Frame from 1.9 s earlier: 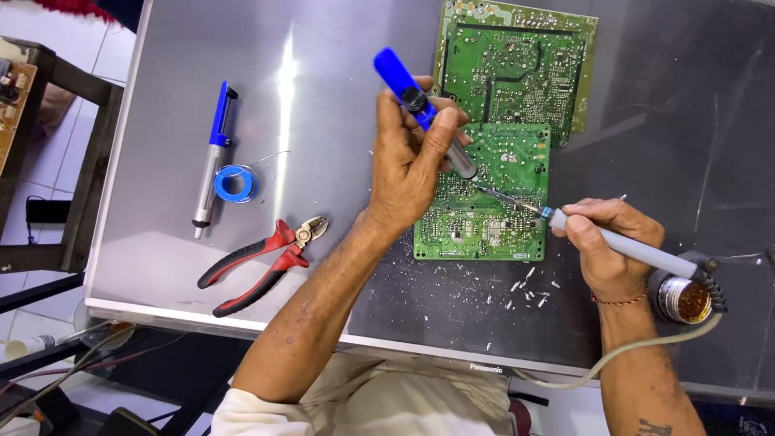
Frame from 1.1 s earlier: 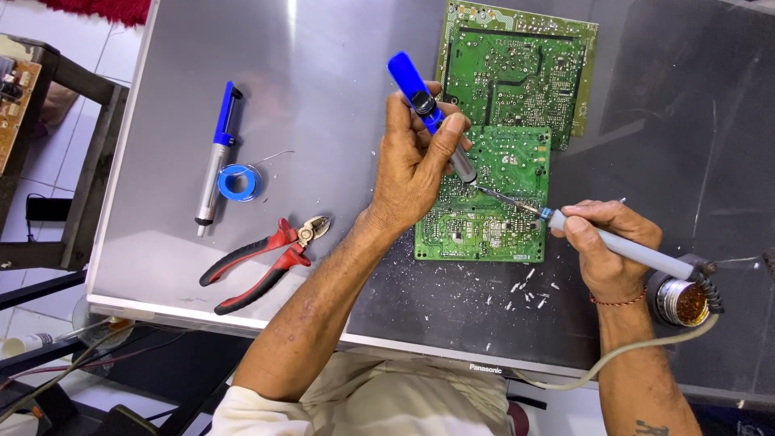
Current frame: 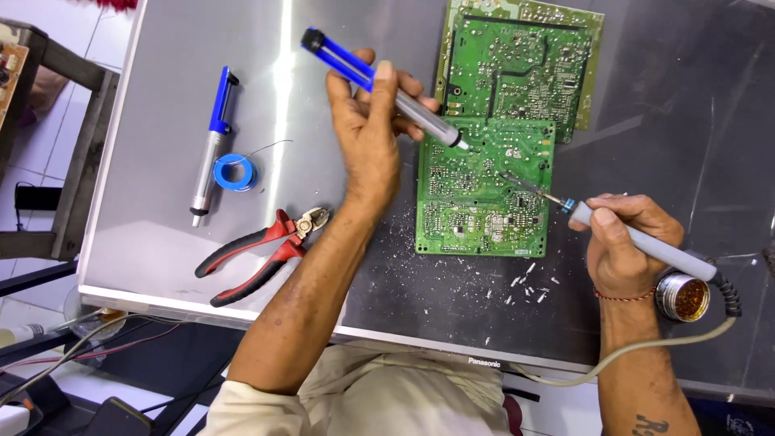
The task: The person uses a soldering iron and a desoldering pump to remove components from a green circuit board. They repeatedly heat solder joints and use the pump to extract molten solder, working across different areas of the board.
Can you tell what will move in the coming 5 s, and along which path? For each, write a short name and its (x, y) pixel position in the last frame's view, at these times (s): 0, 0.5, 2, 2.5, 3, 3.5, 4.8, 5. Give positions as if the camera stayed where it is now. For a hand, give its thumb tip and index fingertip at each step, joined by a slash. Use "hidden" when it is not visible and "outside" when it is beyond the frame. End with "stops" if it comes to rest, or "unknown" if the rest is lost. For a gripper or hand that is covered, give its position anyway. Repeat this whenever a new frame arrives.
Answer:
blue and silver desoldering pump: (387, 91) (397, 93) (407, 97) (407, 96) (408, 95) (411, 97) (388, 83) (405, 85)
grey soldering iron: (618, 230) (610, 224) (596, 197) (601, 195) (593, 192) stops
left hand: (384, 71)/(373, 58) (404, 76)/(392, 62) (420, 85)/(408, 69) (420, 85)/(406, 68) (422, 85)/(407, 68) (429, 90)/(409, 68) (401, 67)/(393, 32) (420, 80)/(408, 57)
right hand: (599, 211)/(599, 204) (592, 208)/(591, 201) (578, 180)/(577, 179) (584, 179)/(583, 175) (574, 174)/(571, 176) stops

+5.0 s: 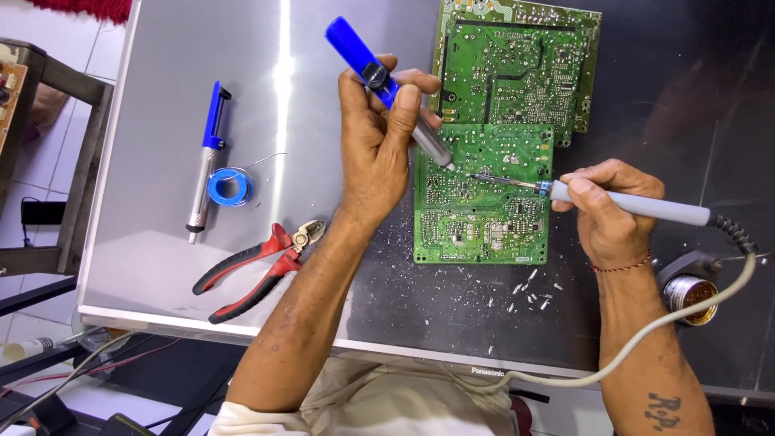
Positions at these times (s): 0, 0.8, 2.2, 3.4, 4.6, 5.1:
blue and silver desoldering pump: (392, 97) (423, 113) (387, 101) (382, 100) (351, 87) (398, 102)
left hand: (407, 91)/(394, 68) (441, 112)/(427, 83) (396, 91)/(385, 70) (395, 93)/(379, 67) (348, 74)/(358, 60) (417, 100)/(403, 78)

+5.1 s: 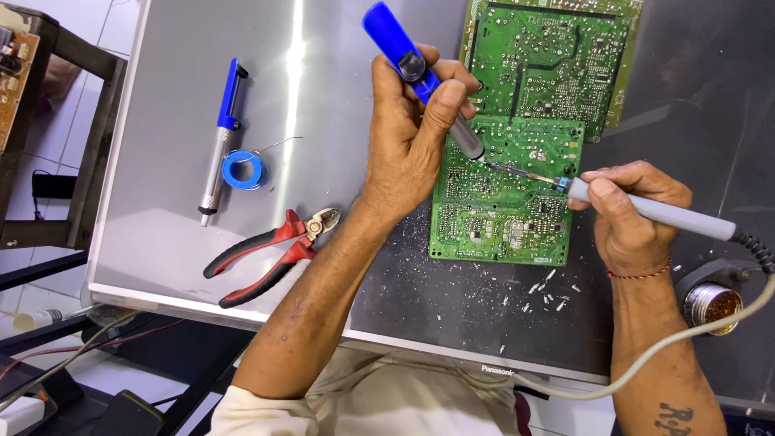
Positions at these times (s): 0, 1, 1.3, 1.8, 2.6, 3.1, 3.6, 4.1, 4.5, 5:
blue and silver desoldering pump: (429, 88) (458, 108) (386, 77) (389, 77) (400, 83) (402, 83) (405, 85) (412, 86) (378, 60) (396, 77)
left hand: (450, 87)/(436, 62) (485, 109)/(469, 82) (378, 54)/(370, 43) (396, 62)/(385, 46) (411, 69)/(401, 52) (412, 71)/(403, 54) (417, 71)/(408, 54) (424, 74)/(409, 50) (367, 36)/(378, 15) outside/(425, 85)

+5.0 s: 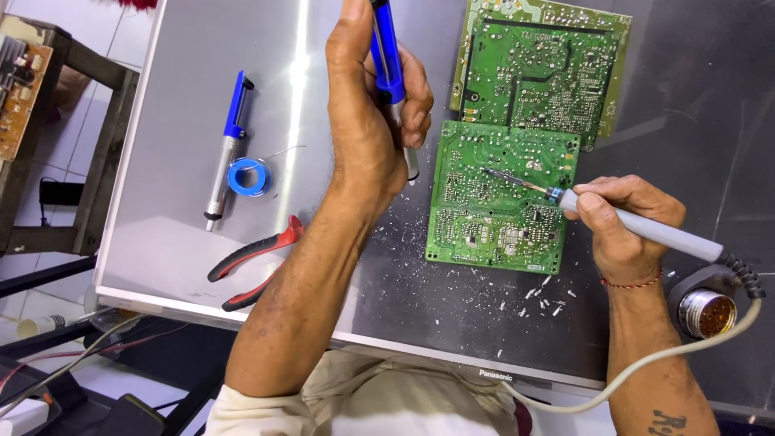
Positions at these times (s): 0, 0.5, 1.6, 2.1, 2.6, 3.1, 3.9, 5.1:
blue and silver desoldering pump: (391, 90) (393, 83) (442, 92) (447, 96) (444, 96) (450, 98) (361, 67) (422, 89)
left hand: (355, 9)/(419, 97) (370, 45)/(397, 7) (459, 93)/(451, 61) (466, 97)/(457, 65) (466, 97)/(455, 64) (470, 101)/(461, 68) (350, 45)/(351, 40) (442, 84)/(433, 66)

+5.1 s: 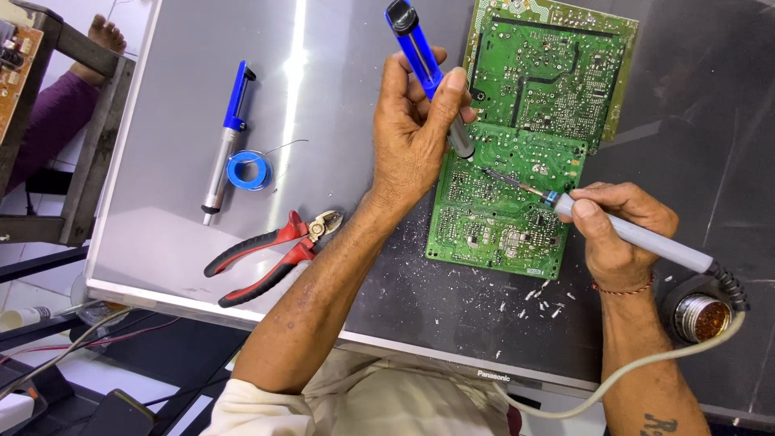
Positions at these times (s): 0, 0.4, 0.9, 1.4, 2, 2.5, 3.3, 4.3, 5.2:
blue and silver desoldering pump: (434, 86) (433, 86) (397, 68) (365, 85) (374, 79) (425, 71) (463, 94) (465, 103) (446, 88)
left hand: (455, 81)/(445, 63) (457, 80)/(445, 60) (405, 46)/(401, 28) (316, 27)/(390, 98) (360, 48)/(374, 13) (445, 70)/(430, 28) (488, 104)/(474, 55) (486, 106)/(474, 83) (469, 91)/(455, 57)

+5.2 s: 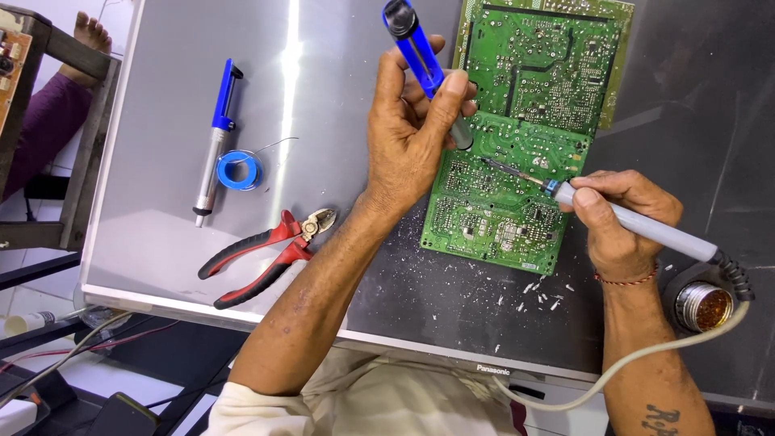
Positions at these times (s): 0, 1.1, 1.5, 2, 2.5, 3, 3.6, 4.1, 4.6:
blue and silver desoldering pump: (432, 81) (434, 82) (396, 51) (377, 84) (367, 66) (432, 87) (445, 96) (446, 97) (383, 69)
left hand: (456, 84)/(441, 49) (459, 85)/(443, 50) (407, 46)/(401, 10) (357, 48)/(399, 120) (389, 48)/(383, 45) (457, 86)/(443, 59) (472, 97)/(460, 74) (474, 97)/(459, 82) (388, 53)/(382, 43)

